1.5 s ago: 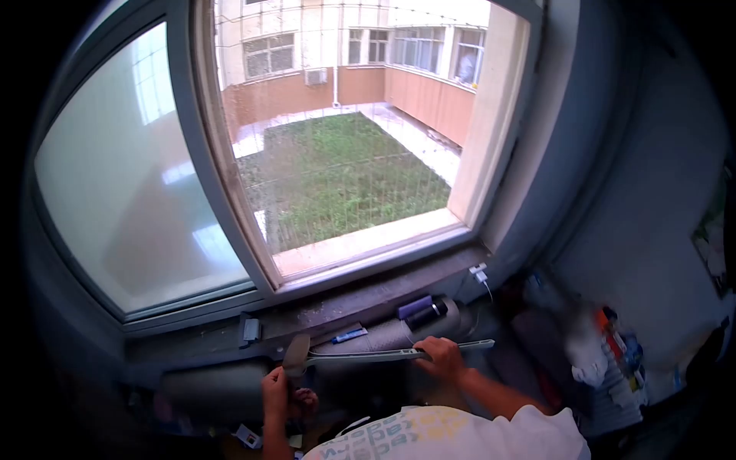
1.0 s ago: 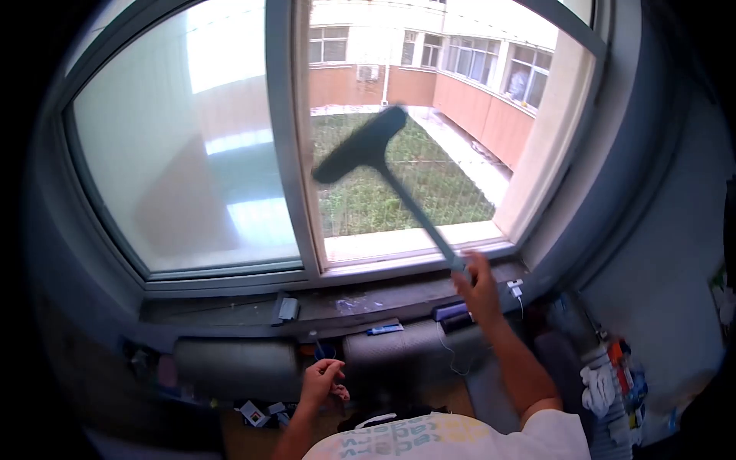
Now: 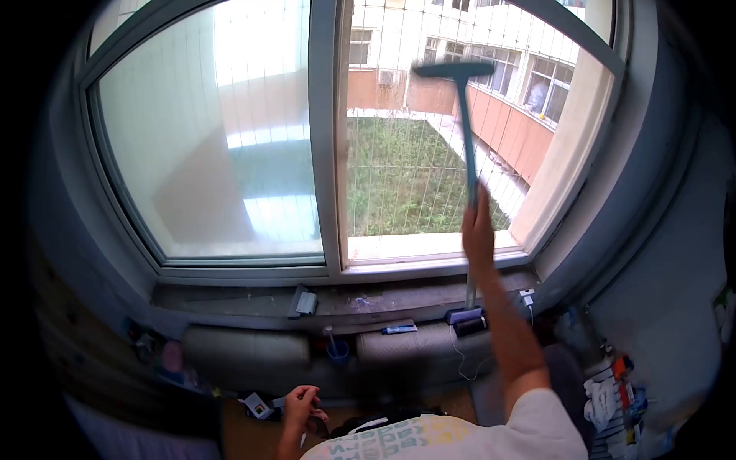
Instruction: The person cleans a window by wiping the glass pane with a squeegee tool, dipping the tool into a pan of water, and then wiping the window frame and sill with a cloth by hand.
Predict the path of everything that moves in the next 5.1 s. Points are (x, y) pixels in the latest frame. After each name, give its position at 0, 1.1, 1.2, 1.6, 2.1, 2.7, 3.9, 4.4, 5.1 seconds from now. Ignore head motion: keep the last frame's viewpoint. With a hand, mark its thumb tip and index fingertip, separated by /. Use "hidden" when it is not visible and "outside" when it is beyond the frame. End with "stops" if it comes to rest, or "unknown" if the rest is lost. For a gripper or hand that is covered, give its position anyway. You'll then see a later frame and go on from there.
light blue long-handled squeegee: (469, 155) (521, 97) (497, 145) (466, 246) (437, 45) (411, 80) (381, 85) (393, 195) (380, 153)
small crumpled pinkish-brown cloth: (319, 416) (331, 408) (333, 408) (329, 399) hidden hidden hidden (310, 412) (317, 429)
left hand: (313, 390)/(318, 390) (323, 383)/(327, 385) (325, 385)/(328, 387) (326, 377)/(327, 379) (317, 388)/(319, 391) (300, 393)/(303, 393) (300, 396)/(302, 397) (302, 388)/(306, 390) (309, 406)/(313, 408)
right hand: (469, 206)/(483, 182) (514, 127)/(528, 106) (492, 180)/(508, 158) (472, 293)/(480, 272) (432, 79)/(447, 51) (403, 119)/(421, 87) (375, 134)/(392, 97) (402, 245)/(411, 219) (376, 177)/(376, 171)

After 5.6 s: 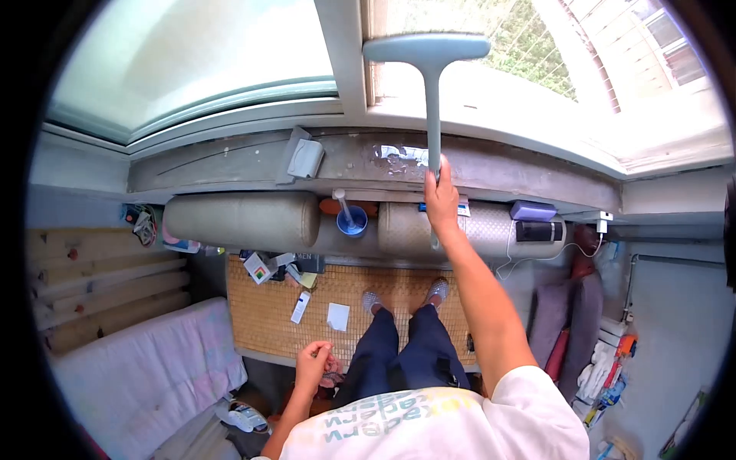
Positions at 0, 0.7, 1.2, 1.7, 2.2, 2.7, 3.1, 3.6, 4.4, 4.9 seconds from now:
light blue long-handled squeegee: (434, 127) (447, 207) (526, 113) (465, 197) (672, 86) (565, 75) (478, 195) (693, 102) (484, 208) hidden
small crumpled pinkish-brown cloth: (332, 370) (352, 372) (361, 376) (362, 377) (366, 383) (354, 376) (348, 375) (370, 379) (354, 383) (360, 394)
left hand: (329, 346)/(333, 345) (349, 348)/(353, 347) (361, 353)/(364, 353) (362, 355)/(364, 355) (370, 358)/(373, 357) (357, 352)/(360, 352) (348, 350)/(351, 350) (376, 357)/(378, 353) (357, 360)/(359, 357) (363, 373)/(365, 369)
right hand: (428, 173)/(439, 155) (454, 261)/(456, 247) (508, 160)/(508, 153) (465, 238)/(461, 237) (650, 197)/(633, 181) (550, 143)/(543, 135) (476, 233)/(473, 236) (675, 230)/(662, 208) (488, 245)/(483, 249) unknown

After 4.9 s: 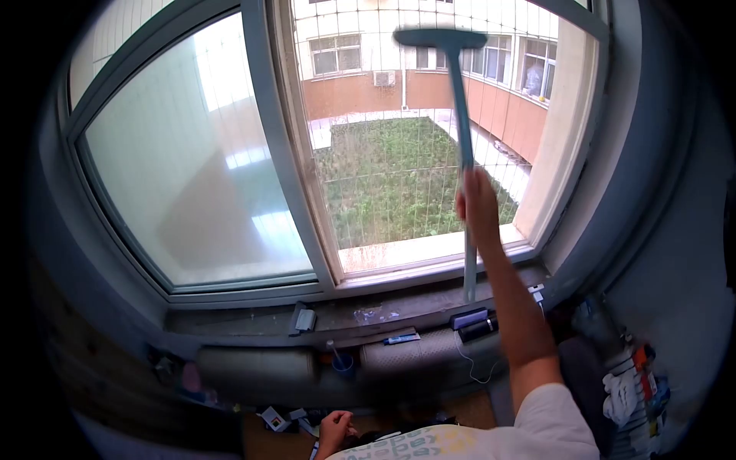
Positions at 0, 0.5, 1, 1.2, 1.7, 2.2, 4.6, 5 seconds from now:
light blue long-handled squeegee: (465, 132) (447, 189) (433, 312) (436, 305) (452, 75) (430, 214) (415, 296) (382, 111)
left hand: (349, 415)/(351, 416) (355, 410)/(358, 411) (366, 417)/(368, 419) (367, 412)/(370, 413) (360, 409)/(362, 409) (354, 410)/(356, 412) (330, 410)/(333, 411) (323, 411)/(327, 412)
right hand: (469, 170)/(461, 184) (451, 220)/(449, 229) (437, 331)/(438, 338) (445, 325)/(444, 332) (456, 98)/(448, 114) (435, 250)/(436, 259) (421, 317)/(425, 325) (395, 164)/(393, 181)

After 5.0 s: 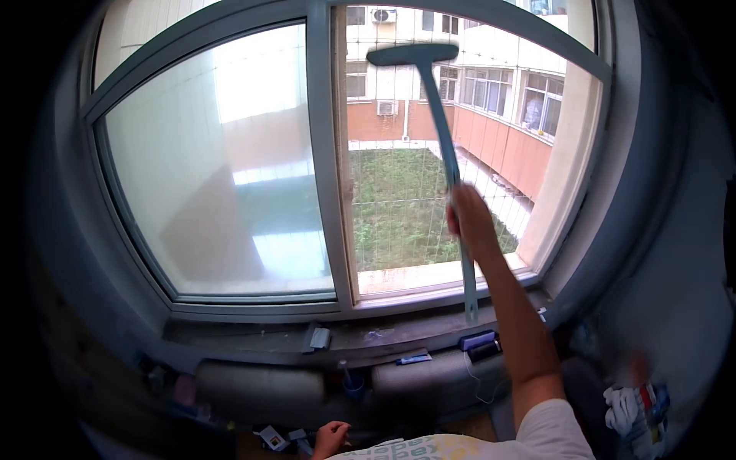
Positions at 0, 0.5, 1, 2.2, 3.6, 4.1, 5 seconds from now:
light blue long-handled squeegee: (446, 144) (391, 173) (423, 350) (472, 311) (484, 329) (552, 145) (502, 323)
small crumpled pinkish-brown cloth: hidden hidden (353, 447) (387, 448) hidden hidden hidden
left hand: (346, 426)/(349, 427) (346, 429)/(348, 431) (354, 432)/(356, 434) (385, 432)/(386, 435) (392, 402)/(388, 403) (409, 387)/(406, 392) (402, 396)/(398, 397)
right hand: (456, 189)/(450, 203) (396, 213)/(397, 223) (428, 369)/(430, 375) (477, 327)/(476, 333) (487, 342)/(485, 351) (550, 171)/(543, 183) (504, 338)/(501, 346)

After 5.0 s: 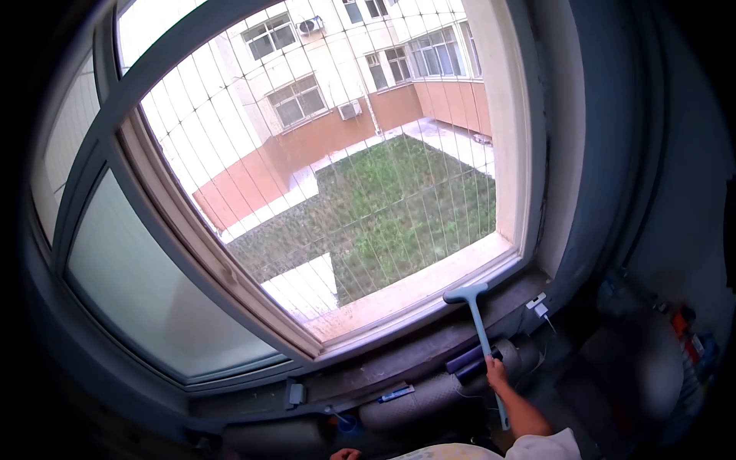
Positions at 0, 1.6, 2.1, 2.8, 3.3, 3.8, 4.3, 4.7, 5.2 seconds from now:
light blue long-handled squeegee: (483, 337) (506, 307) (511, 308) (517, 309) (463, 175) (446, 315) (466, 351) (463, 369) (453, 397)
small crumpled pinkish-brown cloth: hidden hidden hidden hidden (379, 459) outside outside outside (382, 449)
left hand: (359, 451)/(358, 451) (376, 442)/(377, 442) unknown
right hand: (487, 356)/(489, 363) (513, 328)/(516, 334) unknown

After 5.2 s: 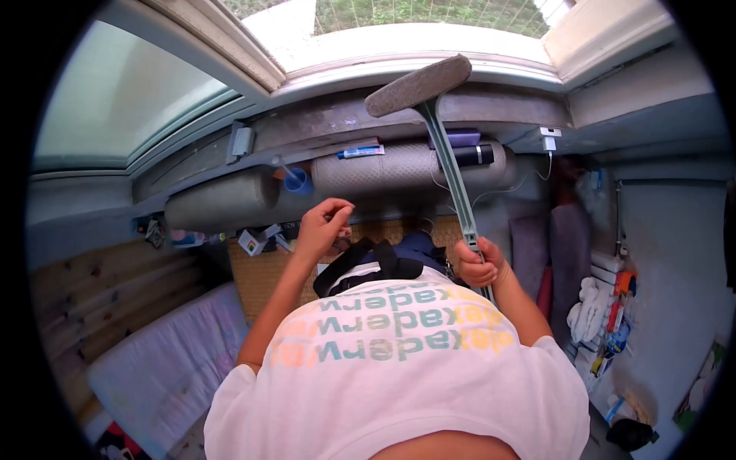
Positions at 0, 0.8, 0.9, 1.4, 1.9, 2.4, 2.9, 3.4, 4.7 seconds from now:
light blue long-handled squeegee: (458, 195) (430, 115) (401, 125) (417, 157) (375, 141) (327, 143) (465, 128) (562, 146) (507, 156)
small crumpled pinkish-brown cloth: (340, 239) (371, 214) (383, 217) (357, 246) (331, 274) (339, 270) (372, 240) (389, 225) (376, 239)
left hand: (347, 209)/(350, 210) (402, 160)/(400, 142) (413, 164)/(407, 151) (354, 207)/(355, 203) (322, 243)/(324, 240) (330, 247)/(332, 244) (369, 212)/(371, 211) (387, 201)/(388, 199) (371, 216)/(372, 214)
right hand: (482, 237)/(482, 259) (470, 207)/(473, 202) (461, 196)/(464, 185) (446, 180)/(451, 181) (394, 154)/(405, 163) (340, 149)/(353, 152) (491, 142)/(495, 146) (570, 167)/(568, 177) (518, 176)/(516, 182)

